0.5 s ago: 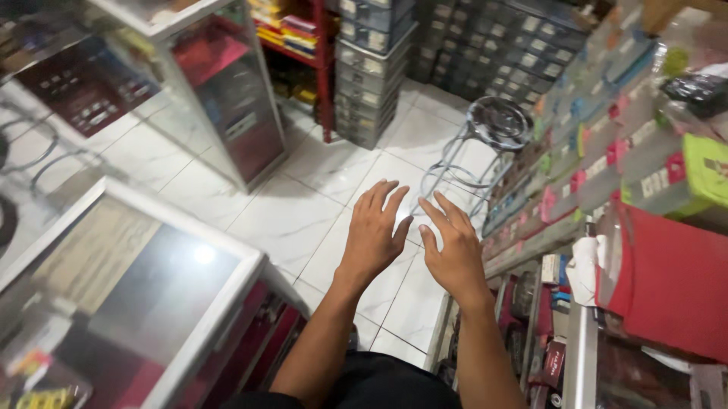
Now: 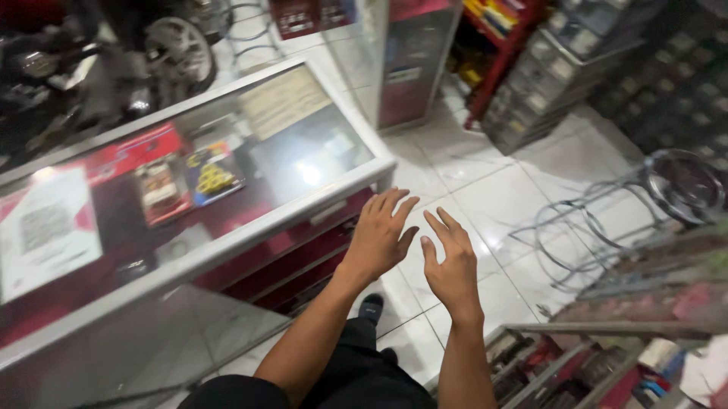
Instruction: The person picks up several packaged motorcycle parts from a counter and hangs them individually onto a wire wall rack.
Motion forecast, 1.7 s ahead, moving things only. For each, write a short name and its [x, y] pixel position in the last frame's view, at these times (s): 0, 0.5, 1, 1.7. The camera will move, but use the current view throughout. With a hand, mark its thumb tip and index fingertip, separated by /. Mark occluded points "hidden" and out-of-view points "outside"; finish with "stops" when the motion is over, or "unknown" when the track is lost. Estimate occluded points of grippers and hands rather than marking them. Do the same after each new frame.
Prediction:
red and black TDR parts package: [163, 191] [163, 191] [196, 183] [181, 192]
left hand: [414, 229]/[415, 198] [271, 220]/[254, 188] [185, 203]/[142, 189] [155, 218]/[143, 203]
right hand: [423, 239]/[425, 212] [285, 230]/[276, 201] [201, 223]/[194, 189] [178, 231]/[173, 203]

